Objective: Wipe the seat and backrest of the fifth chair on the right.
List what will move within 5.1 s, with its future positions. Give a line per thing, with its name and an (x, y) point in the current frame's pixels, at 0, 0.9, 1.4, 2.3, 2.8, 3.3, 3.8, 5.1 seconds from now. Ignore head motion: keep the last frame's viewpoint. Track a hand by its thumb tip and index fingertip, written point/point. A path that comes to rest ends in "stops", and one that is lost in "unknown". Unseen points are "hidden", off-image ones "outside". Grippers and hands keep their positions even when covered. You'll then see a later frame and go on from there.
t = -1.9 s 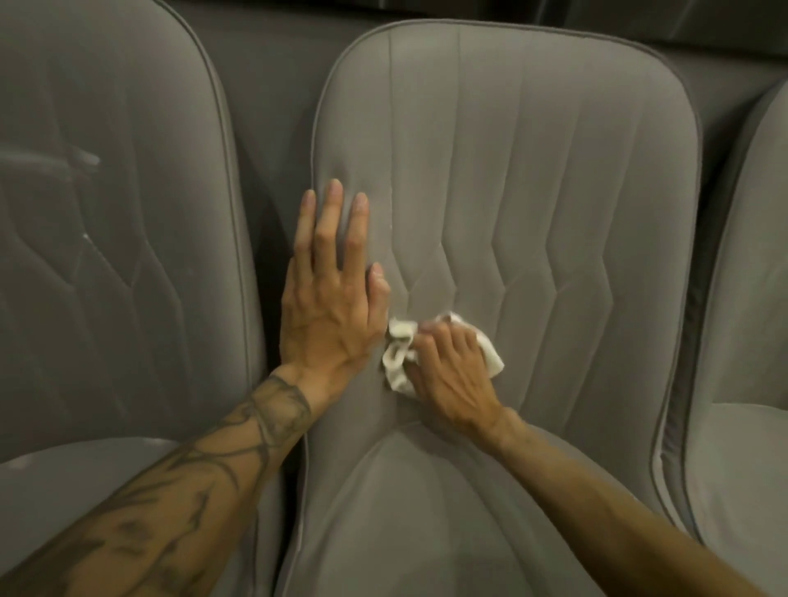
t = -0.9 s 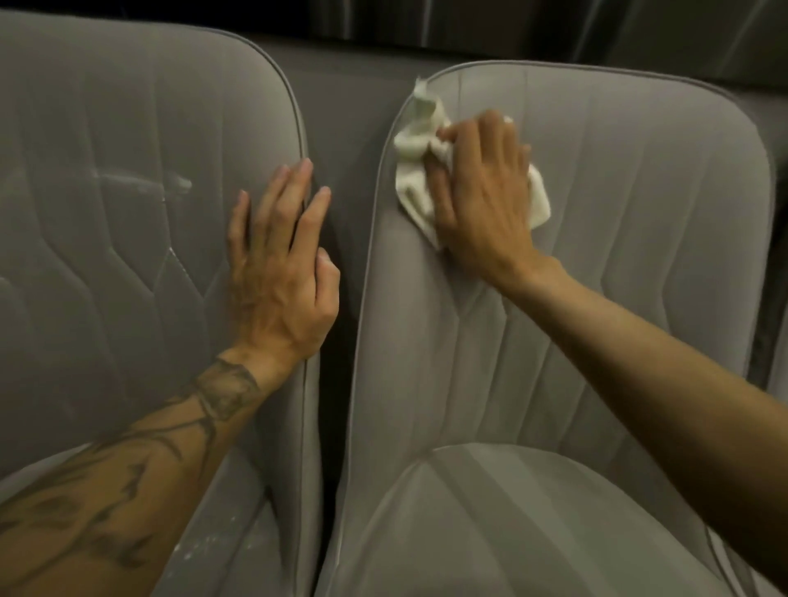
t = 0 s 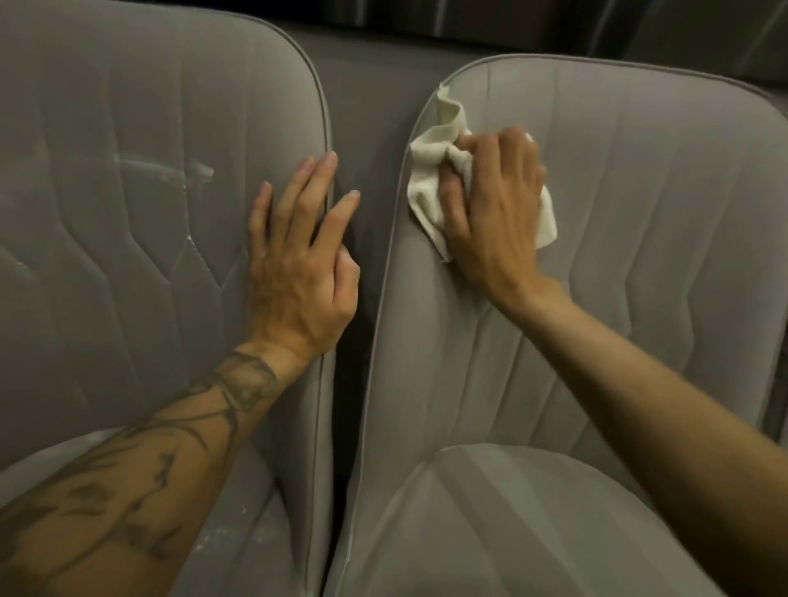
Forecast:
white cleaning cloth: (465, 182) (441, 220) (409, 347) (414, 338) (394, 405) (390, 471) outside outside
left hand: (337, 248)/(348, 187) (344, 248)/(349, 192) (340, 249)/(348, 192) (343, 251)/(350, 194) (331, 309)/(338, 248) (316, 493)/(302, 425) (300, 535)/(294, 465) outside/(290, 528)
right hand: (452, 166)/(466, 159) (424, 208)/(441, 208) (392, 349)/(401, 328) (400, 330)/(413, 322) (372, 402)/(386, 389) (365, 470)/(381, 461) outside outside

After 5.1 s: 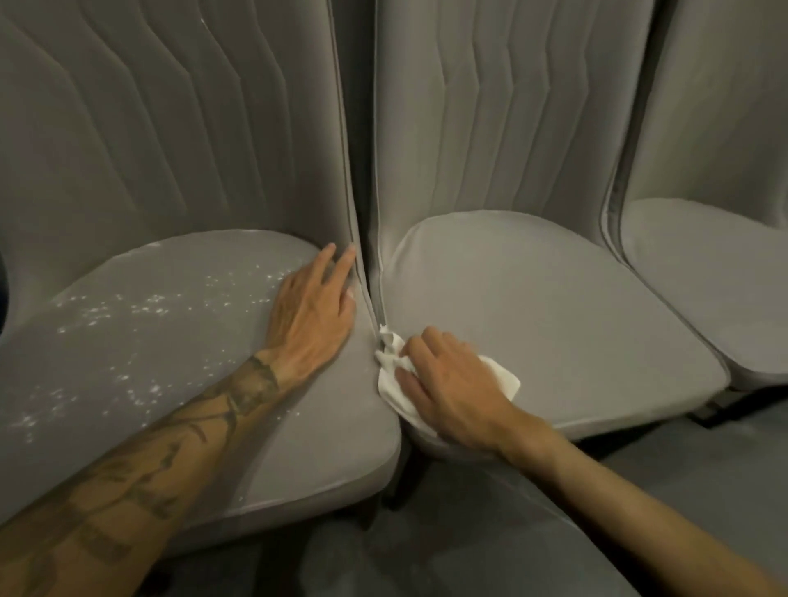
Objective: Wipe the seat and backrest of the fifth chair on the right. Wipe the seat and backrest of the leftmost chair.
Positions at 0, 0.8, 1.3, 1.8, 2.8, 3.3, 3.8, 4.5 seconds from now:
white cleaning cloth: (431, 382) (372, 391) (331, 314) (289, 282) (287, 269) (235, 288) (263, 306) (284, 347)
left hand: (347, 287)/(345, 245) (270, 335)/(279, 297) (101, 321)/(119, 301) (69, 308)/(88, 296) (66, 308)/(81, 299) (69, 316)/(78, 302) (66, 316)/(76, 302) (62, 315)/(73, 307)
right hand: (399, 368)/(413, 366) (368, 374)/(380, 386) (315, 295)/(336, 297) (272, 267)/(290, 270) (261, 248)/(282, 252) (206, 281)/(233, 288) (245, 298)/(264, 305) (256, 331)/(279, 333)

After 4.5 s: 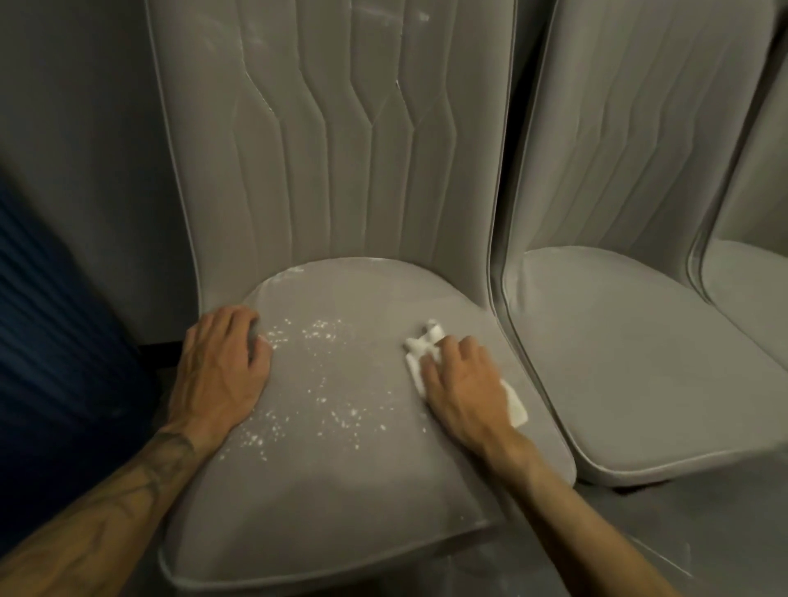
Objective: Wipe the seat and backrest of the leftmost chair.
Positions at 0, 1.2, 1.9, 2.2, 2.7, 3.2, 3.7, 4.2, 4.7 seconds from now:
white cleaning cloth: (453, 375) (474, 424) (478, 448) (416, 450) (448, 373) (450, 327) (393, 324) (339, 329) (313, 323)
left hand: (256, 340)/(251, 331) (260, 341)/(254, 332) (260, 340)/(254, 333) (256, 340)/(252, 335) (258, 340)/(254, 335) (256, 341)/(253, 335) (246, 335)/(245, 329) (232, 439)/(209, 420) (226, 439)/(208, 419)
right hand: (430, 360)/(441, 361) (455, 396)/(462, 403) (465, 418)/(468, 426) (399, 431)/(403, 437) (434, 353)/(443, 356) (436, 307)/(448, 310) (373, 307)/(385, 305) (318, 321)/(333, 319) (292, 318)/(306, 317)

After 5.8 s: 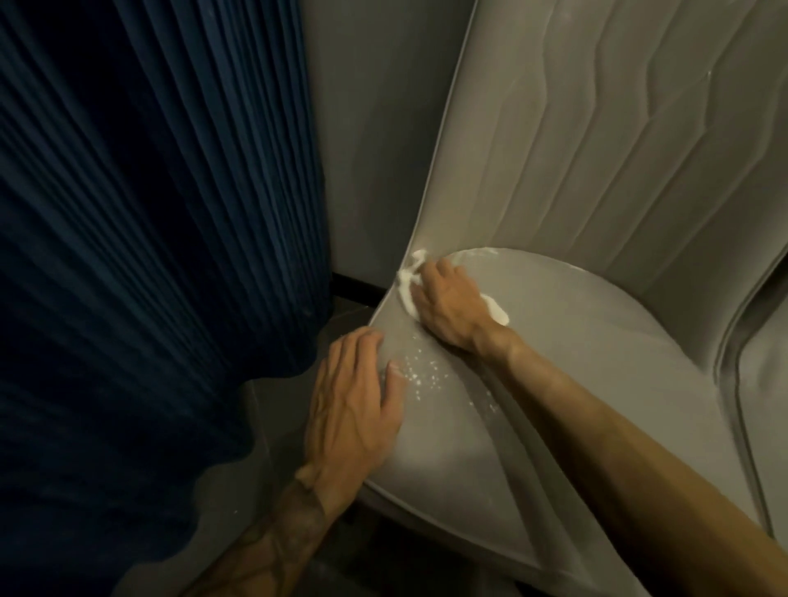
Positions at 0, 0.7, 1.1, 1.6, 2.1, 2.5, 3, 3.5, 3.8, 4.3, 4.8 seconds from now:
white cleaning cloth: (437, 292) (471, 292) (515, 336) (481, 397) (471, 453) (458, 472) (474, 482) (496, 449) (402, 385) (397, 350) (413, 377)
left hand: (392, 363)/(382, 341) (391, 365)/(380, 344) (388, 367)/(377, 346) (386, 372)/(376, 350) (385, 372)/(378, 353) (386, 372)/(379, 355) (361, 368)/(363, 363) (342, 377)/(353, 377) (334, 386)/(349, 397) (340, 387)/(344, 388) (330, 332)/(343, 339)
right hand: (413, 285)/(423, 282) (459, 279)/(469, 280) (501, 317)/(511, 322) (469, 373)/(476, 378) (453, 433)/(457, 429) (446, 455)/(447, 454) (458, 463)/(462, 465) (478, 428)/(488, 434) (387, 370)/(396, 371) (376, 340)/(389, 340) (388, 362)/(401, 362)

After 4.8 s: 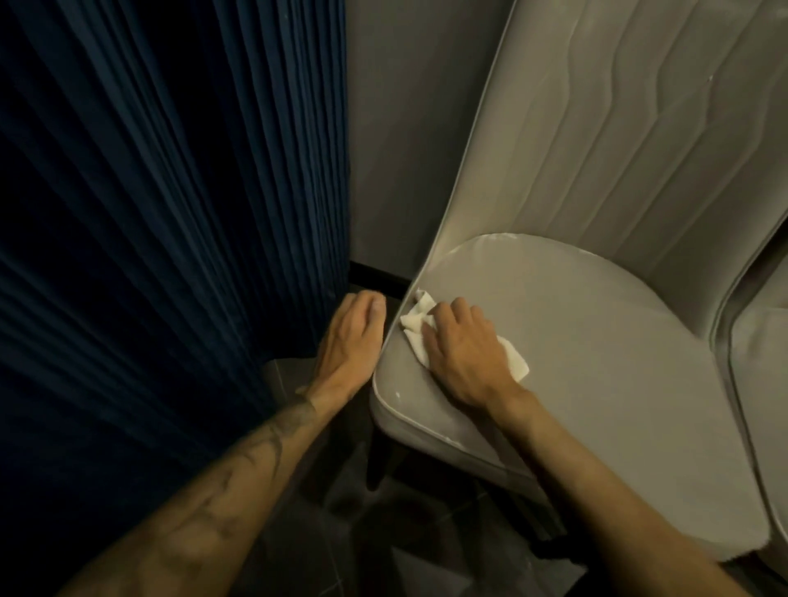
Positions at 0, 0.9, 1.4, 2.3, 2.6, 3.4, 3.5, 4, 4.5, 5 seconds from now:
white cleaning cloth: (449, 338) (404, 396) (428, 417) (458, 428) (675, 517) (609, 319) (599, 309) (619, 286) (617, 282) (573, 268)
left hand: (375, 300)/(383, 308) (448, 286)/(455, 272) (447, 287)/(454, 274) (445, 286)/(451, 273) (450, 287)/(454, 276) (461, 283)/(453, 277) stops
right hand: (429, 324)/(438, 327) (370, 375)/(384, 382) (409, 403)/(421, 411) (434, 406)/(442, 416) (668, 482)/(673, 501) (607, 299)/(622, 303) (587, 296)/(599, 294) (616, 278)/(623, 279) (611, 268)/(619, 264) (563, 255)/(561, 247)

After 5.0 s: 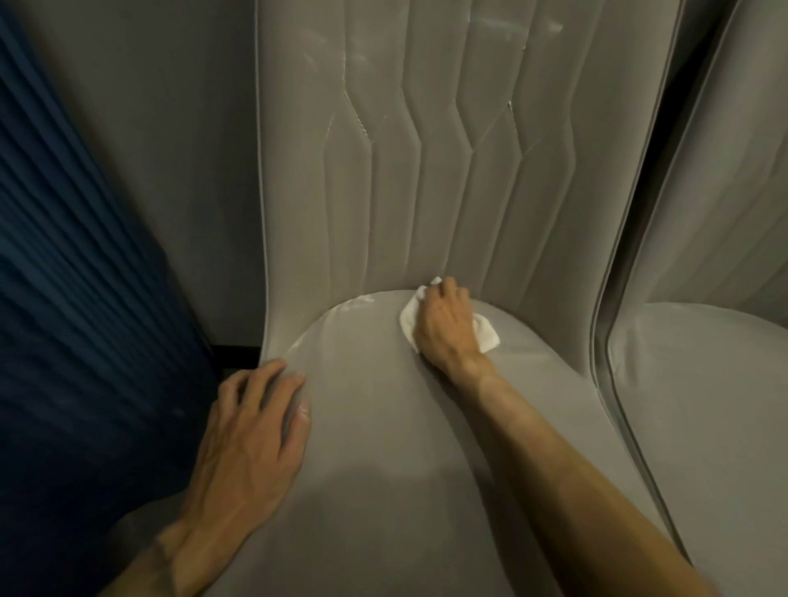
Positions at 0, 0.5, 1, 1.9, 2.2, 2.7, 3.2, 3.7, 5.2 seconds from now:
white cleaning cloth: (443, 320) (446, 319) (479, 320) (395, 315) (398, 316) (346, 344) (337, 356) (330, 359) (242, 470)
left hand: (302, 403)/(299, 387) (300, 404)/(298, 388) (298, 408)/(297, 389) (294, 408)/(296, 387) (294, 407)/(297, 388) (293, 406)/(296, 387) (289, 410)/(277, 394) (270, 417)/(259, 412) (203, 492)/(203, 482)
right hand: (429, 309)/(425, 297) (426, 305)/(430, 298) (462, 301)/(465, 298) (379, 295)/(384, 300) (382, 293)/(385, 290) (316, 329)/(325, 338) (309, 337)/(318, 342) (303, 340)/(316, 347) (175, 489)/(186, 480)

